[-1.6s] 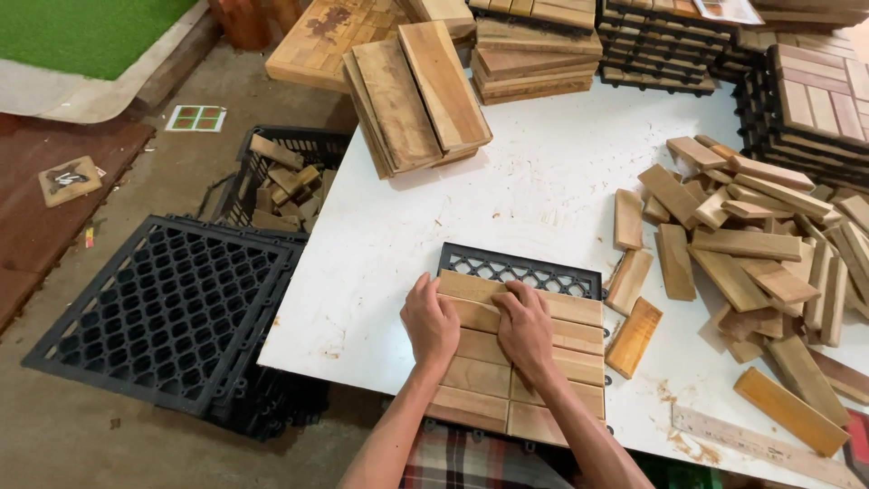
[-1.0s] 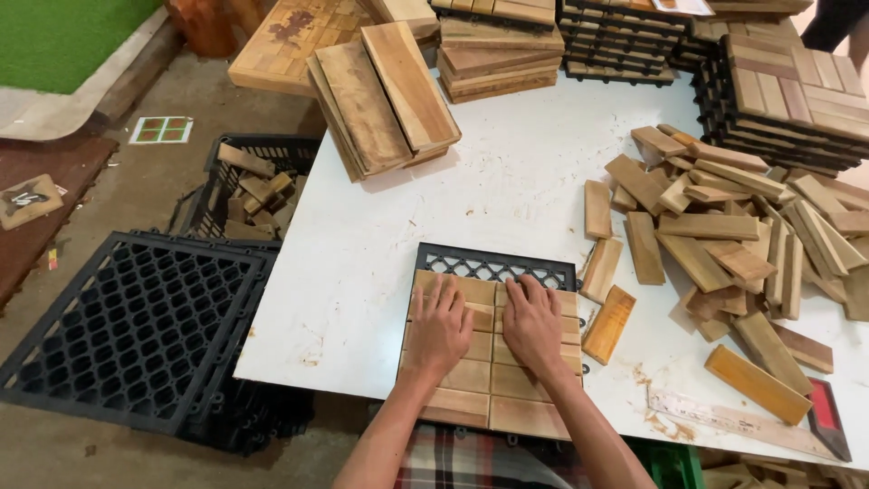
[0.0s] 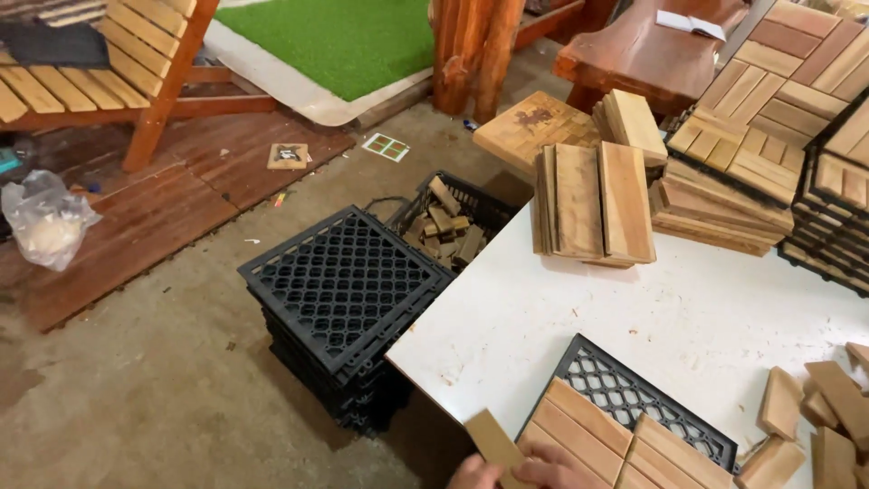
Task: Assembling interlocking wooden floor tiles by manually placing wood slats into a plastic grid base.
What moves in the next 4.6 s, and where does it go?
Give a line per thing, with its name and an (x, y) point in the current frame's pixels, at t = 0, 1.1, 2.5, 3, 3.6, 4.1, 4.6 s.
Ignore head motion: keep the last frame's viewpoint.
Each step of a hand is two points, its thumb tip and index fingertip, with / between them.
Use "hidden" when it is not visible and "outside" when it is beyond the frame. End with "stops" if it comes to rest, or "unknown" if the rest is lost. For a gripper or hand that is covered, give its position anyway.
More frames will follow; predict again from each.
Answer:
olive-brown wood slat: hidden hidden (589, 382) (582, 400) stops
pale wood slat: (686, 454) (686, 454) (686, 454) (677, 451) (659, 451) (691, 455) (616, 461)
right hand: (521, 478)/(510, 455) outside (607, 388)/(605, 380) (635, 424)/(637, 404) (676, 459)/(688, 447) (697, 471)/(696, 472) (646, 479)/outside

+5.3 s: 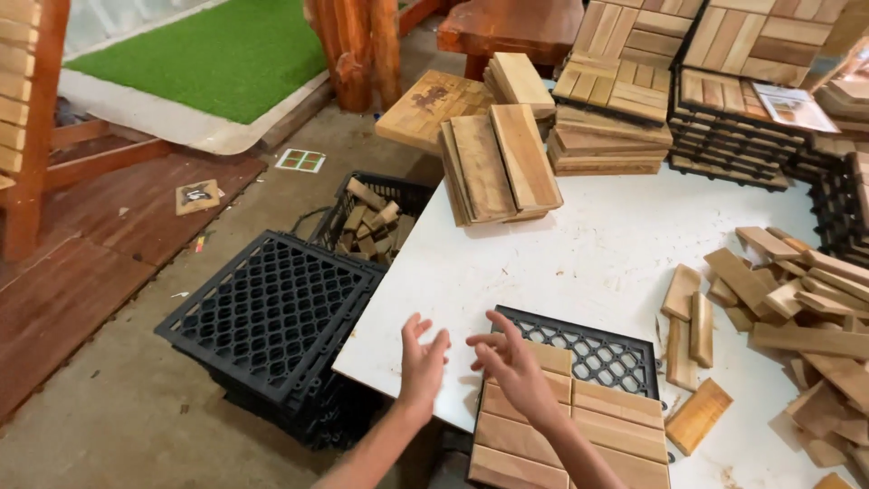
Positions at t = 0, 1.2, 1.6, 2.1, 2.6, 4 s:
light brown wood slat: (702, 329) (624, 370) (618, 369) (626, 370) stops
left hand: (445, 329)/(423, 313) (501, 356)/(490, 349) (498, 355)/(489, 343) (564, 378)/(553, 343) (540, 370)/(520, 333) (517, 358)/(512, 326)
right hand: (484, 344)/(489, 311) (659, 385)/(643, 370) (605, 386)/(614, 364) (587, 387)/(602, 357) (601, 391)/(620, 362) (681, 352)/(698, 341)

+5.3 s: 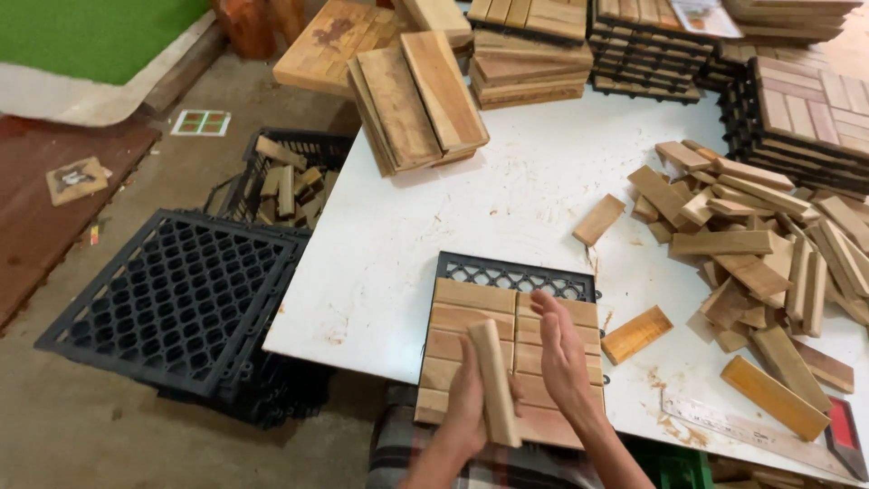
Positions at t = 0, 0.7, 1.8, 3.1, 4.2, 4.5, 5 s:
pale streaked wood slat: (494, 383) (482, 297) (484, 269) (481, 275) stops
pinkish wood slat: (599, 219) (599, 219) (598, 221) (572, 301) (573, 335) (563, 349) (555, 283)
left hand: (468, 338)/(510, 372) (457, 288)/(435, 270) (457, 290)/(455, 267) (458, 291)/(455, 270) (515, 309)/(538, 325) (551, 328)/(540, 336) (521, 284)/(514, 261)
right hand: (548, 314)/(534, 292) (499, 323)/(508, 290) (569, 245)/(574, 233) (567, 320)/(559, 329) (603, 316)/(596, 332) (596, 320)/(594, 338) (581, 285)/(594, 271)

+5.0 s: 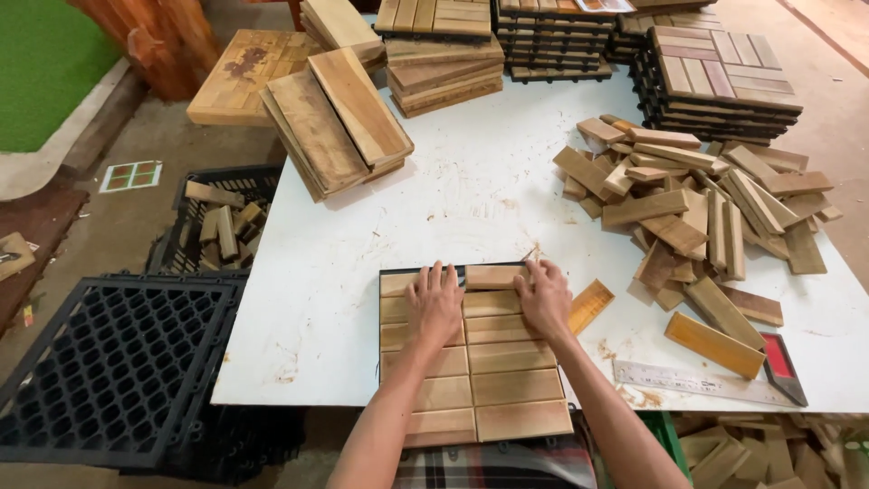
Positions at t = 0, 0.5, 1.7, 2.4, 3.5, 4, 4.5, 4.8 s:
pale streaked wood slat: (415, 284) (416, 282) (393, 289) stops
pinkish wood slat: (498, 277) (490, 277) (475, 279) stops
left hand: (461, 286)/(452, 265) (456, 293)/(454, 274) (457, 377)/(447, 337) (377, 348)/(375, 322) (365, 351)/(374, 323) (377, 353)/(377, 322) (481, 415)/(462, 368) (448, 401)/(419, 357)
right hand: (521, 276)/(531, 260) (505, 287)/(502, 270) (464, 395)/(462, 353) (392, 397)/(410, 348) (412, 324)/(422, 286) (499, 344)/(514, 307) (493, 407)/(508, 358) (508, 393)/(518, 356)

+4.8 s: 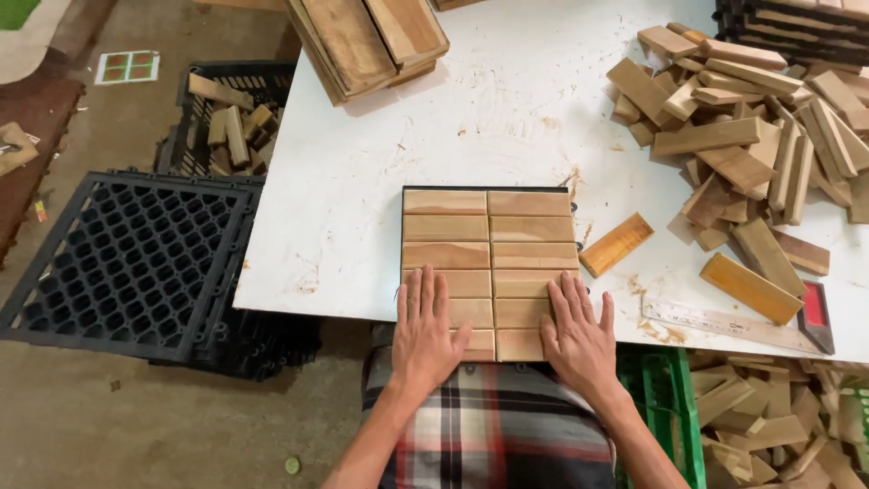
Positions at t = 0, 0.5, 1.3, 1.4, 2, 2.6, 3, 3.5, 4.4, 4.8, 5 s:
black plastic grid base with wood slats: (490, 270) (489, 263) (489, 263) (488, 264) (475, 269) (459, 266) (478, 236) stops
olive-brown wood slat: (445, 228) (445, 228) (445, 228) (445, 228) (445, 228) (445, 228) (445, 228) (453, 286) (410, 304) (429, 313) (437, 308)
pale streaked wood slat: (445, 202) (445, 202) (445, 202) (445, 202) (445, 202) (445, 202) (422, 303) (431, 297) (426, 318) (435, 301) (461, 300)
left hand: (472, 323)/(445, 279) (444, 254)/(424, 222) (410, 235)/(395, 210) (410, 226)/(387, 201) (368, 238)/(361, 233) (380, 309)/(358, 294) (438, 322)/(418, 296) (461, 318)/(441, 292) (392, 318)/(413, 309) (418, 319)/(410, 300) (429, 320)/(419, 305)
right hand: (533, 320)/(545, 285) (514, 260)/(531, 227) (526, 260)/(548, 227) (511, 327)/(531, 274) (545, 331)/(528, 274) (509, 302)/(554, 251) (447, 333)/(470, 290) (470, 307)/(470, 285) (439, 330)/(438, 322) (472, 303)/(463, 307) (486, 302)/(476, 311)

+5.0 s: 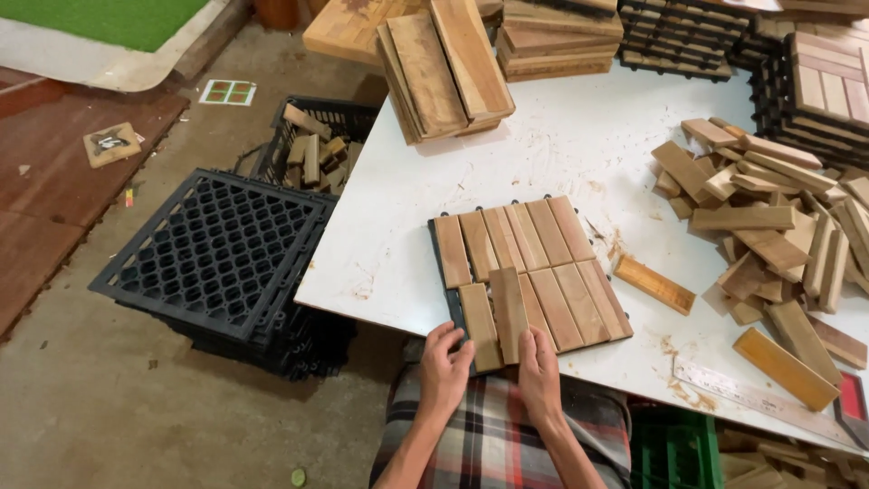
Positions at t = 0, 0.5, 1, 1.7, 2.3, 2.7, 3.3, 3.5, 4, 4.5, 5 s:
olive-brown wood slat: (479, 326) (482, 332) (476, 369) (493, 357) (475, 317) (472, 319) (469, 311) (465, 310) stops
pale streaked wood slat: (511, 315) (525, 317) (517, 329) (512, 300) (512, 309) (501, 307) (524, 308) (499, 309) (497, 320) stops
left hand: (470, 336)/(460, 323) (477, 349)/(475, 329) (465, 298)/(456, 284) (450, 293)/(462, 294) (468, 330)/(455, 292) (481, 357)/(480, 323) (506, 355)/(499, 333) (495, 350)/(489, 331) (487, 351)/(493, 320) stops
right hand: (526, 328)/(514, 336) (545, 335)/(526, 344) (535, 343)/(520, 356) (505, 329)/(517, 319) (509, 333)/(515, 323) (501, 332)/(505, 324) (522, 329)/(527, 306) (500, 335)/(511, 307) (531, 332)/(517, 316) (521, 342)/(537, 320) (512, 339)/(522, 316)

